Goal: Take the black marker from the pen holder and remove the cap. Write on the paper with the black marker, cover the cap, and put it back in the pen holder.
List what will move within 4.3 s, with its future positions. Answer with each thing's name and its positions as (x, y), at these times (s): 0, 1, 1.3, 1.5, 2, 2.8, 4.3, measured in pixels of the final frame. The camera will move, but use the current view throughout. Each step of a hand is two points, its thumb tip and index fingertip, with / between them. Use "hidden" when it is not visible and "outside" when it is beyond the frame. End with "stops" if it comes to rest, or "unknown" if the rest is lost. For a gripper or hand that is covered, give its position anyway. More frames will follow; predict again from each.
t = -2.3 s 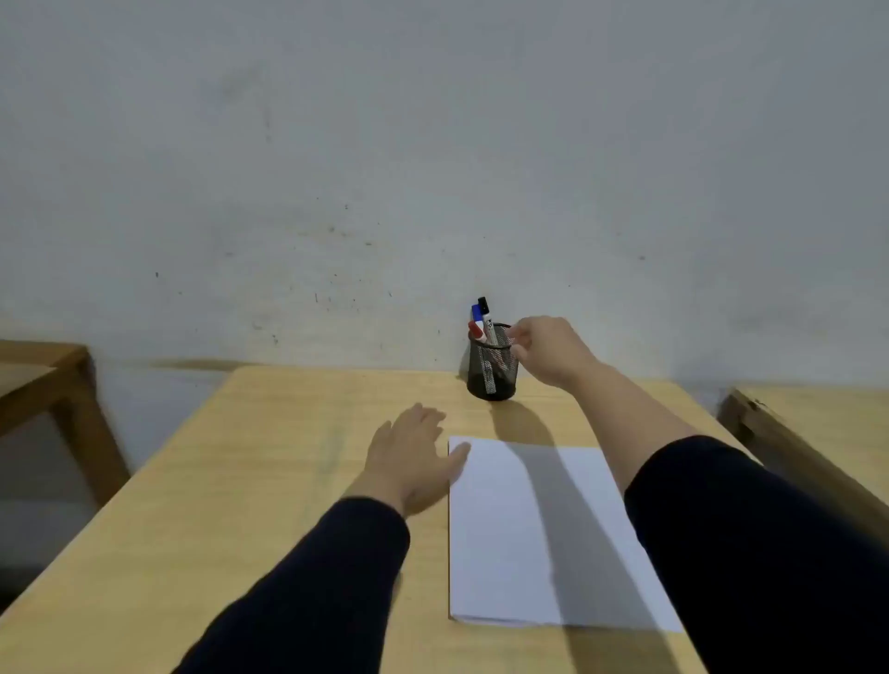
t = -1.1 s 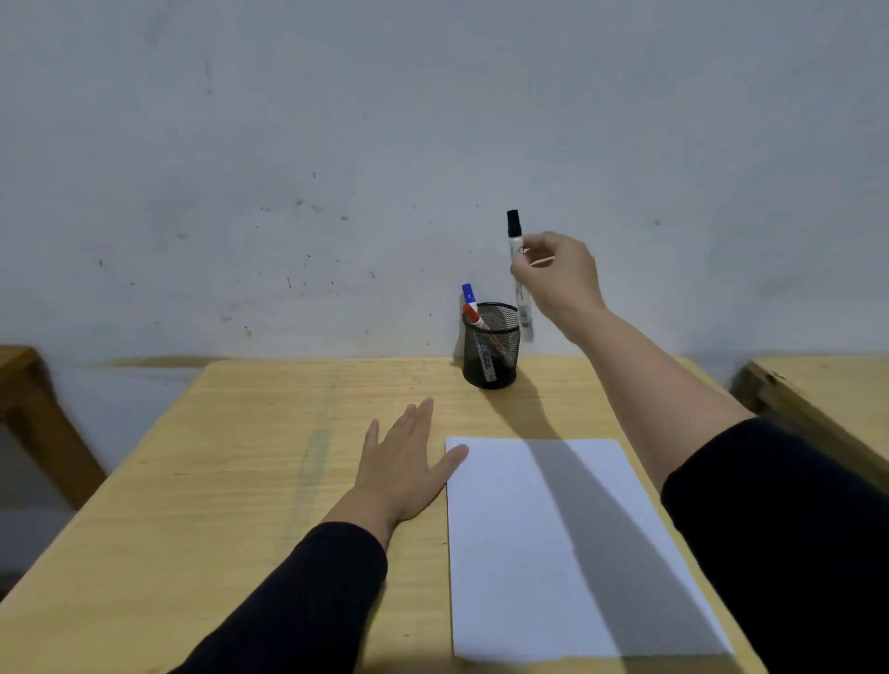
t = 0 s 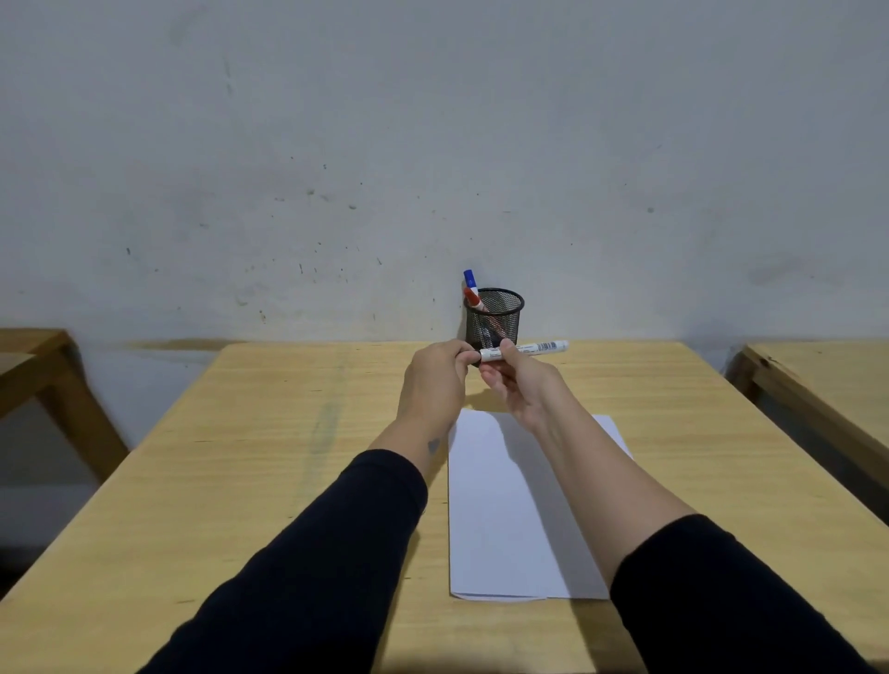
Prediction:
black marker: (520, 350) (534, 342) (529, 349) (507, 363) (499, 377) (523, 362) (532, 327)
black marker cap: (472, 357) (460, 378) (458, 380) (458, 380) (458, 380) (458, 380) (471, 334)
left hand: (466, 348)/(477, 357) (464, 382)/(456, 383) (469, 371)/(445, 352) (469, 424)/(433, 376) (467, 431)/(433, 381) (468, 424)/(434, 382) (470, 338)/(471, 329)
right hand: (499, 343)/(489, 356) (515, 339)/(509, 353) (502, 343)/(505, 355) (479, 355)/(473, 358) (467, 374)/(470, 399) (495, 360)/(485, 370) (499, 330)/(503, 324)

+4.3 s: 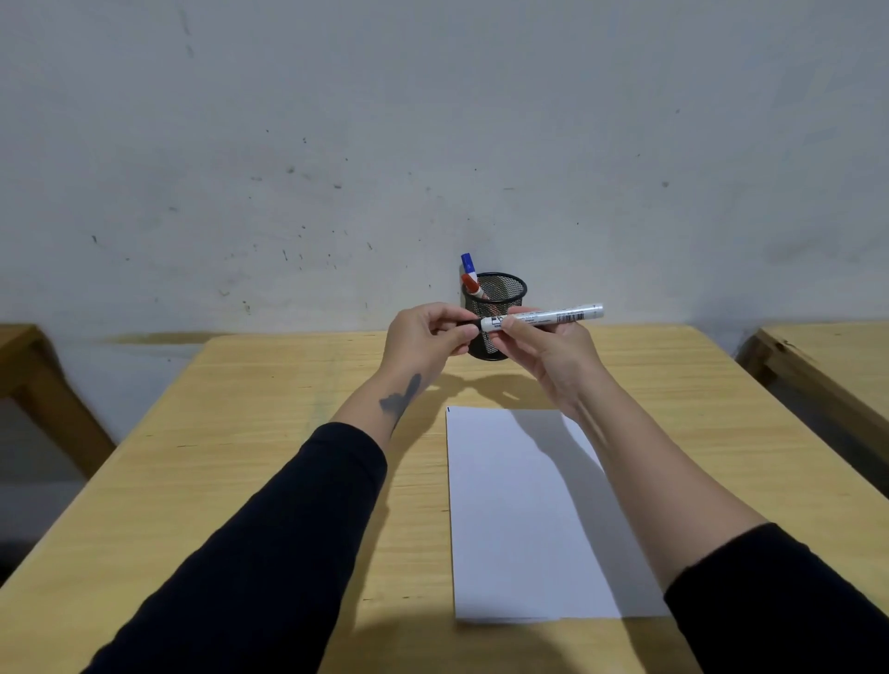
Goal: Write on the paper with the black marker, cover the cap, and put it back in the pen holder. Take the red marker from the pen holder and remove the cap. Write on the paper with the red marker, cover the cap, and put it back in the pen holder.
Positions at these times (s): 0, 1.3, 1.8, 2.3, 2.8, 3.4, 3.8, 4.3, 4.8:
black marker: (538, 318) (489, 287) stops
black marker cap: (471, 327) (478, 255) stops
red marker: (483, 299) (483, 299) (481, 282) (515, 260) (509, 297) (543, 322) (514, 351) (502, 368) (493, 372)
red marker cap: (469, 283) (469, 283) (471, 257) (485, 222) (454, 290) (440, 360) (433, 394) stops
left hand: (470, 331)/(471, 320) (506, 322)/(482, 289) (506, 322)/(476, 286) (463, 239)/(459, 206) (461, 296)/(459, 293) (444, 353)/(444, 370) (429, 401)/(436, 392) (455, 425)/(414, 378) (454, 424)/(415, 378)
right hand: (502, 323)/(506, 315) (502, 277)/(496, 270) (484, 281)/(485, 280) (504, 251)/(503, 246) (508, 296)/(502, 316) (521, 310)/(515, 323) (479, 345)/(485, 350) (465, 368)/(458, 391) (462, 380)/(461, 408)

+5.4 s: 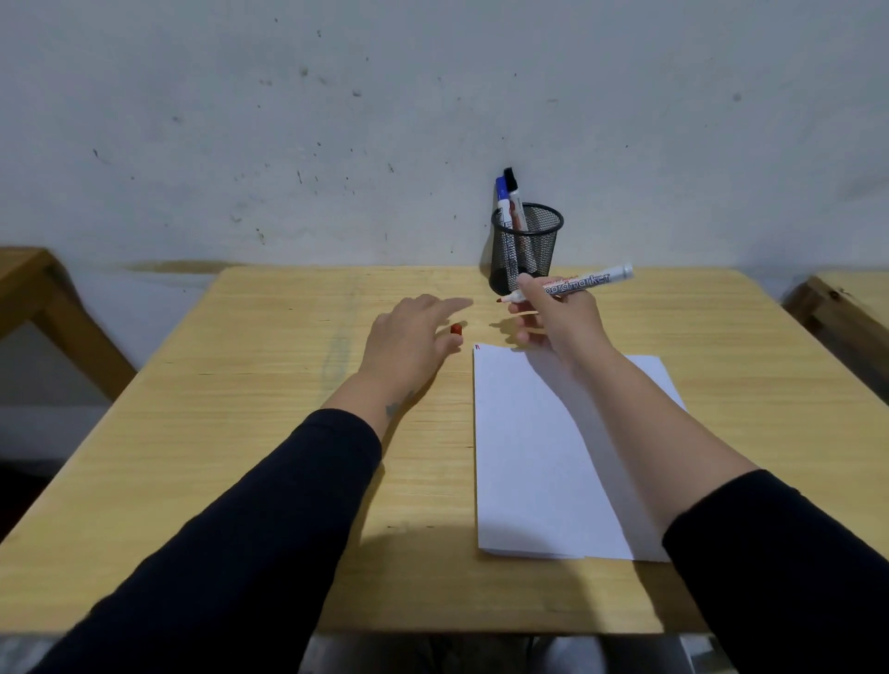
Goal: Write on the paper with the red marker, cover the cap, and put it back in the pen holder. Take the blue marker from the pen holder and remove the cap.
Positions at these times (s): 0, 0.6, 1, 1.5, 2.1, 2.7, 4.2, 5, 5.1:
red marker: (565, 286) (576, 250) (577, 262) (544, 231) (547, 152) (526, 221) stops
red marker cap: (456, 329) (488, 252) (495, 265) (511, 217) (551, 88) (521, 184) stops
blue marker: (507, 233) (507, 233) (507, 233) (507, 233) (507, 233) (506, 221) (547, 275) (556, 269) (561, 269)
blue marker cap: (501, 188) (501, 188) (501, 188) (501, 188) (501, 188) (502, 186) (491, 266) (488, 289) (478, 294)
left hand: (463, 330)/(468, 290) (490, 257)/(494, 246) (504, 270)/(506, 260) (513, 212)/(518, 203) (550, 253)/(508, 212) (544, 251)/(501, 207) (488, 260)/(499, 261) (476, 273)/(487, 303) (467, 283)/(479, 304)
right hand: (518, 279)/(515, 297) (524, 251)/(535, 240) (516, 264)/(529, 253) (529, 234)/(528, 209) (539, 127)/(547, 115) (517, 209)/(522, 205) (541, 277)/(528, 293) (526, 257)/(522, 268) (535, 257)/(531, 265)

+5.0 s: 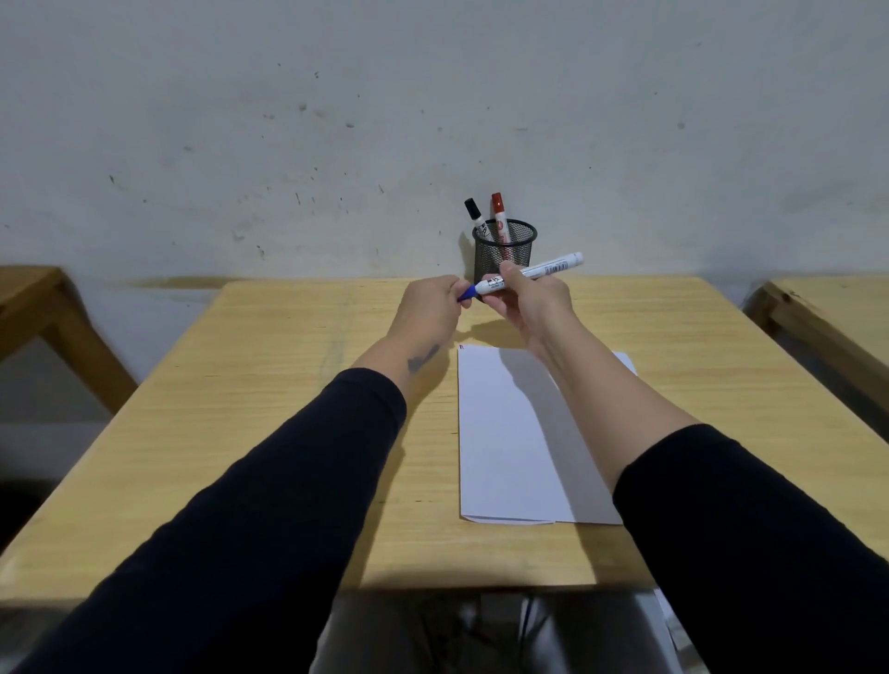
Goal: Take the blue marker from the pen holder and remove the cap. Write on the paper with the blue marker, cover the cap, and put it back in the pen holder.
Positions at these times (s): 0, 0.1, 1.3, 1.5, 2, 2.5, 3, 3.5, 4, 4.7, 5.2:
blue marker: (528, 274) (532, 273) (515, 308) (513, 309) (514, 307) (545, 288) (553, 236) (543, 241) (511, 233) (501, 216) (489, 244)
blue marker cap: (468, 293) (459, 298) (463, 333) (463, 333) (463, 333) (461, 325) (478, 250) (478, 259) (467, 229) (503, 178) (477, 205)
left hand: (458, 279)/(468, 306) (450, 288)/(461, 307) (475, 360)/(446, 320) (475, 361)/(445, 319) (474, 361)/(445, 320) (472, 329)/(471, 318) (470, 257)/(474, 248) (478, 260)/(484, 254) (465, 227)/(475, 224) (527, 257)/(492, 226) (516, 248)/(470, 211)
right hand: (501, 264)/(497, 273) (510, 264)/(506, 271) (483, 328)/(481, 343) (478, 328)/(479, 345) (481, 327)/(481, 342) (502, 292)/(513, 284) (516, 241)/(524, 236) (504, 250)/(509, 243) (515, 236)/(549, 188) (502, 206)/(497, 206) (500, 202)/(510, 198)

